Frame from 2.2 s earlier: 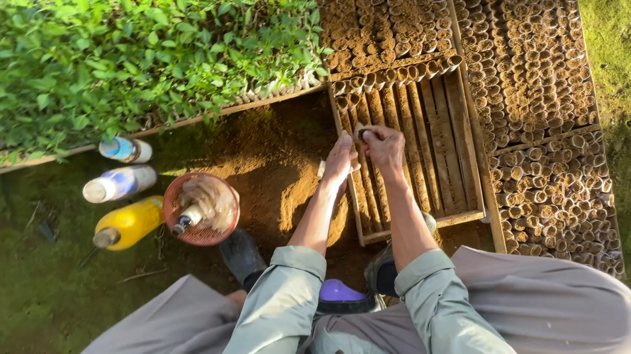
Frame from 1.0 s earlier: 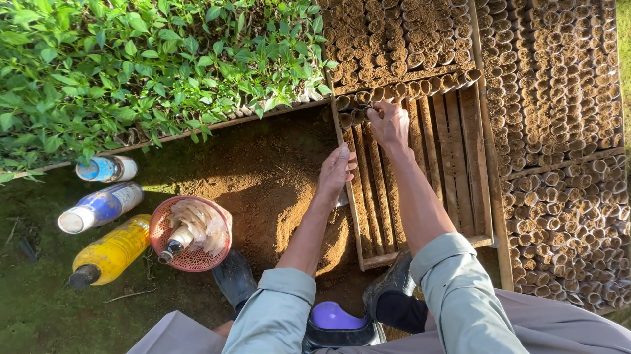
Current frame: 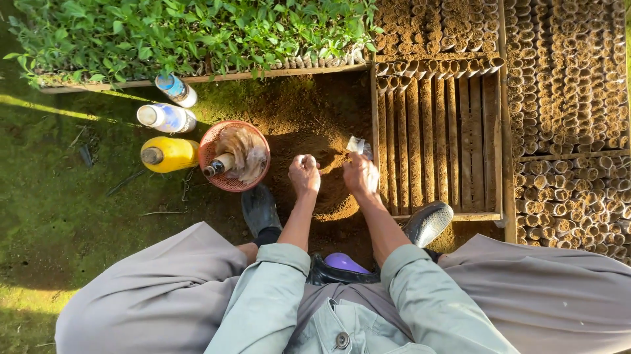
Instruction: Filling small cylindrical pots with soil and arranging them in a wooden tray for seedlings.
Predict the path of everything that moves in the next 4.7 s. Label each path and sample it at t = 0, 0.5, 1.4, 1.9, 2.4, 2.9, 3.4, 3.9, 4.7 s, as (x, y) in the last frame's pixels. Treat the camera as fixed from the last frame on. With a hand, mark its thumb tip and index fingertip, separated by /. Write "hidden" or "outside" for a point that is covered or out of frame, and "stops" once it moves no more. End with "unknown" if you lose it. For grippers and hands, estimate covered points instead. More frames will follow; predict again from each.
small plastic sleeve pot: (355, 145) (354, 146) (346, 172) (343, 169) (339, 163) (341, 170) (341, 168) (342, 167) (340, 172)
left hand: (311, 159)/(313, 159) (308, 163)/(310, 161) (341, 165)/(342, 167) (345, 172)/(345, 168) (342, 167)/(337, 166) (341, 165)/(339, 170) (337, 167)/(341, 171) (335, 169)/(339, 171) (335, 174)/(337, 176)
right hand: (344, 161)/(345, 158) (355, 147)/(352, 145) (356, 161)/(352, 168) (357, 159)/(358, 166) (353, 160)/(352, 165) (349, 163)/(349, 167) (349, 160)/(349, 169) (349, 165)/(349, 168) (344, 176)/(346, 179)

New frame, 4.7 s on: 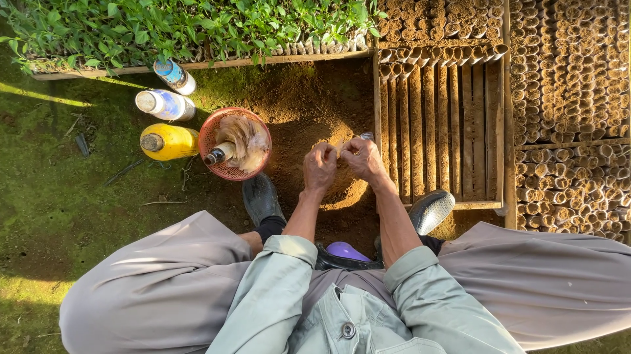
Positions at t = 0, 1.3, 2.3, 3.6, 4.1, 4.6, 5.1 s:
left hand: (332, 151)/(335, 154) (318, 150)/(320, 152) (317, 152)/(318, 155) (329, 145)/(329, 149) (311, 144)/(319, 149) (323, 140)/(326, 134) (325, 139)/(328, 135)
right hand: (342, 154)/(344, 157) (335, 152)/(340, 149) (337, 146)/(335, 142) (333, 148)/(336, 149) (335, 143)/(336, 139) (335, 146)/(337, 142) (339, 142)/(340, 138)

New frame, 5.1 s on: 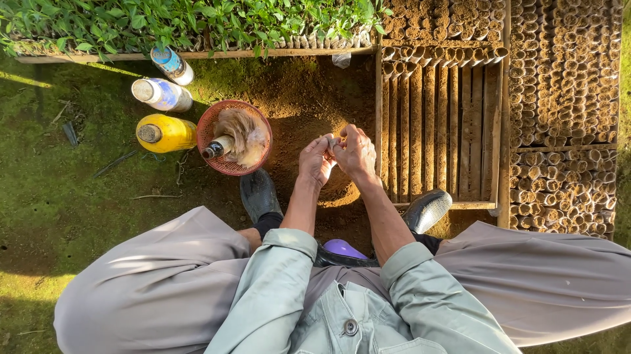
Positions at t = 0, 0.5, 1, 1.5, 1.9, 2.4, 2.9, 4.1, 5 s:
left hand: (324, 138)/(327, 134) (327, 140)/(328, 138) (310, 137)/(315, 134) stops
right hand: (339, 141)/(341, 137) (338, 140)/(340, 139) (326, 176)/(330, 164) (335, 139)/(333, 142) (327, 149)/(328, 153) (330, 143)/(334, 145) (343, 134)/(348, 130) (329, 140)/(327, 135) (331, 142)/(324, 138)

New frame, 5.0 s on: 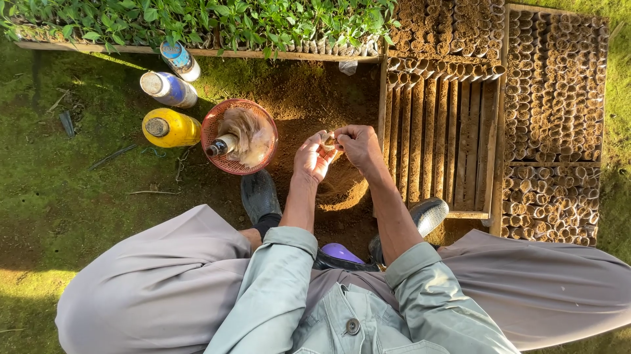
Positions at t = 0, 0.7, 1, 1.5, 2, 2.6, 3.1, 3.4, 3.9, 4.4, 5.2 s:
left hand: (318, 133)/(321, 131) (321, 132)/(323, 131) (318, 134)/(322, 132) (321, 140)/(325, 141) (320, 134)/(326, 135) (318, 130)/(327, 130) (320, 131)/(328, 128) (320, 131)/(328, 128) (320, 130)/(331, 128) stops
right hand: (342, 139)/(335, 135) (342, 138)/(334, 133) (344, 144)/(336, 135) (337, 143)/(335, 146) (355, 137)/(352, 132) (337, 167)/(338, 164) (344, 133)/(341, 130) (341, 133)/(340, 132) (332, 135)/(344, 141) (345, 133)/(339, 130) (346, 134)/(348, 124)

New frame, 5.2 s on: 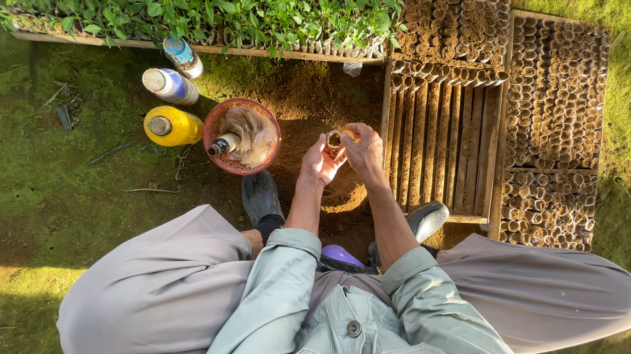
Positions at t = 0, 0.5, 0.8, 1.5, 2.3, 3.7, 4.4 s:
left hand: (322, 134)/(334, 132) (309, 135)/(322, 132) (309, 133)/(320, 131) (315, 132)/(329, 130) (318, 129)/(330, 132) stops
right hand: (347, 137)/(348, 127) (337, 162)/(341, 153) (328, 186)/(329, 183) (341, 137)/(338, 131) (340, 135)/(343, 126) (343, 135)/(339, 131) (352, 128)/(355, 126)

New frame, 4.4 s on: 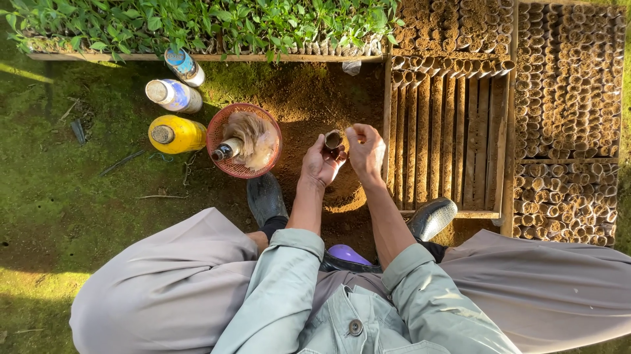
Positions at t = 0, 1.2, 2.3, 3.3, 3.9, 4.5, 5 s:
small plastic sleeve pot: (333, 141) (330, 137) (325, 137) (337, 135) (349, 137) (434, 82) (419, 83)
left hand: (320, 133)/(331, 134) (315, 131)/(328, 128) (313, 131)/(325, 126) (325, 128)/(336, 124) (341, 124)/(351, 132) (421, 74)/(406, 87) (425, 71)/(413, 72)
right hand: (350, 130)/(353, 127) (343, 131)/(344, 129) (332, 185)/(331, 186) (343, 131)/(346, 129) (349, 136)/(346, 130) (439, 83)/(437, 77) (422, 81)/(418, 78)

